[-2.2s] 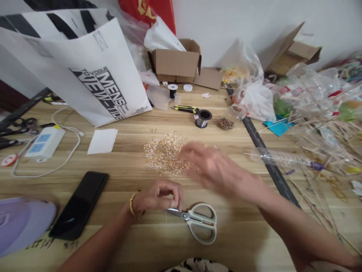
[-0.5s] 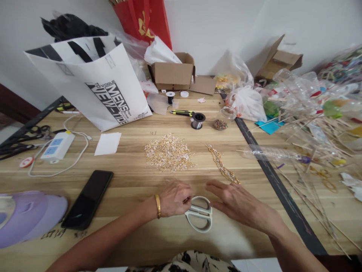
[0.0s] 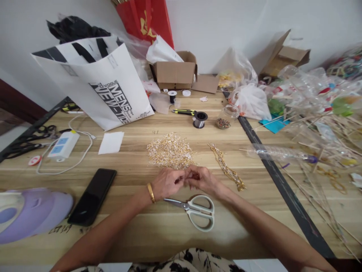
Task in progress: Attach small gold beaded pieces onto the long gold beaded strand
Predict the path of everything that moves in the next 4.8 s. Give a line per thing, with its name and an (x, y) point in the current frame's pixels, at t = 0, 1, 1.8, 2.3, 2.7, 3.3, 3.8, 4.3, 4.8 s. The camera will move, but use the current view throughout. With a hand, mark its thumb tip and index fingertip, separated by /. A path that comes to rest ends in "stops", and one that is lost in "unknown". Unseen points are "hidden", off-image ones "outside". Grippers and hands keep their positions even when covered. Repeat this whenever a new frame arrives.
left hand: (183, 180)/(181, 184) (174, 171)/(175, 173) (165, 176)/(165, 179) (161, 164)/(161, 166) (159, 165)/(160, 167) (174, 164)/(173, 166) (177, 165)/(175, 167) (177, 163)/(176, 165) (174, 161)/(178, 160)
right hand: (187, 182)/(185, 182) (185, 172)/(183, 174) (185, 172)/(184, 174) (185, 173)/(184, 175) (185, 173)/(184, 175) (183, 177)/(181, 177) stops

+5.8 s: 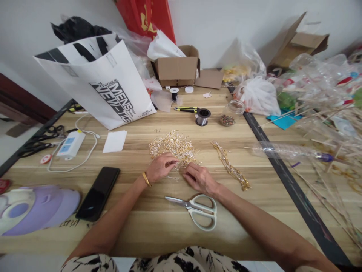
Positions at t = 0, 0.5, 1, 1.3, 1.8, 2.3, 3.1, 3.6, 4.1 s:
left hand: (177, 164)/(180, 164) (179, 169)/(182, 171) (177, 171)/(181, 173) (176, 171)/(180, 172) (179, 179)/(178, 181) (176, 179)/(176, 180) (178, 175)/(179, 175) stops

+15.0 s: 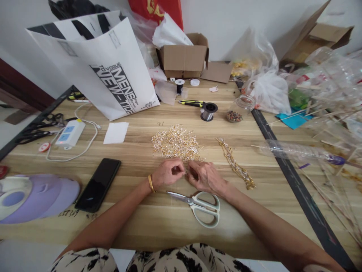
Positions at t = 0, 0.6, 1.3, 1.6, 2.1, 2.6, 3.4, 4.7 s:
left hand: (185, 172)/(183, 175) (185, 170)/(183, 172) (185, 174)/(184, 175) (184, 175)/(183, 177) (182, 174)/(182, 175) (180, 174)/(177, 175) (181, 175)/(178, 177) (186, 162)/(186, 164)
right hand: (191, 174)/(191, 174) (187, 172)/(185, 173) (188, 170)/(188, 170) (189, 169)/(190, 171) (189, 168)/(190, 170) (189, 167)/(190, 170) (193, 164)/(192, 166) (192, 165)/(190, 168)

